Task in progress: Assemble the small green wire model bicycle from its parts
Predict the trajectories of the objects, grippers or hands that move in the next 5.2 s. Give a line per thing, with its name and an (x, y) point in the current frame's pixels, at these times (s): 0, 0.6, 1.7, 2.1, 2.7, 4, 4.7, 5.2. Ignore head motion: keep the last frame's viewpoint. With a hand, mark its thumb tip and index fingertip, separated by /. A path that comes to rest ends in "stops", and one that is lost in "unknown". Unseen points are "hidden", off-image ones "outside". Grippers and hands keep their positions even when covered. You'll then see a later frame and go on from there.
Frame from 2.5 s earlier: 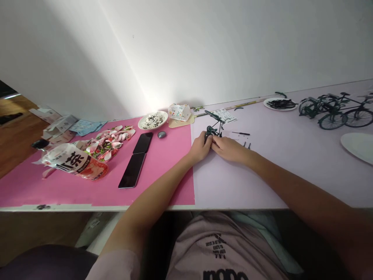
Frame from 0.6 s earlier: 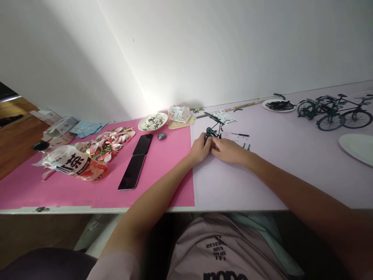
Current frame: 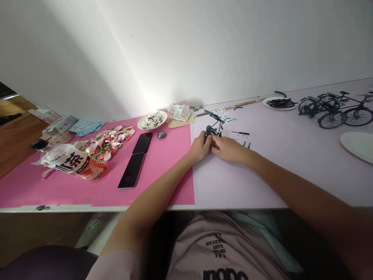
right hand: (211, 147)/(213, 148) (211, 146)/(213, 147) (211, 142)/(212, 147) stops

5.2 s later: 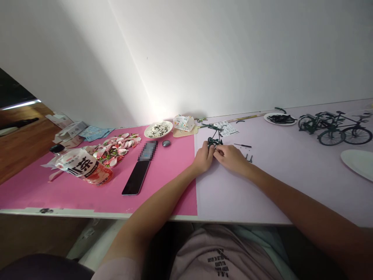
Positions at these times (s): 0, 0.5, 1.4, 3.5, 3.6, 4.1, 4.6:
small green wire model bicycle: (214, 138) (214, 138) (213, 138) (206, 139) (207, 139) (204, 139) (201, 137)
small dark wire kickstand piece: (249, 158) (249, 158) (249, 158) (245, 155) (243, 153) (224, 143) (217, 148)
left hand: (213, 145)/(211, 150) (213, 146)/(212, 149) (213, 146)/(212, 148) (209, 140)/(208, 144) (209, 140)/(208, 144) (207, 139)/(206, 143) (203, 138)/(202, 141)
right hand: (215, 152)/(220, 158) (215, 150)/(220, 155) (215, 150)/(219, 155) (240, 160)/(244, 154) (241, 163)/(244, 158) (220, 146)/(222, 148) (217, 149)/(214, 150)

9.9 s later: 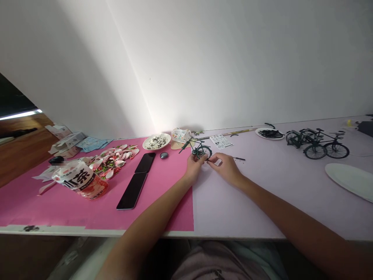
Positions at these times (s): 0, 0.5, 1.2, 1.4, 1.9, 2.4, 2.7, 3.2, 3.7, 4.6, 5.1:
right hand: (209, 162)/(210, 163) (223, 151)/(222, 153) (220, 165)/(217, 168) (214, 162)/(210, 165) (213, 162)/(213, 165) (212, 164)/(211, 167) (212, 166)/(210, 168) (211, 166)/(211, 169) (211, 168)/(213, 171) stops

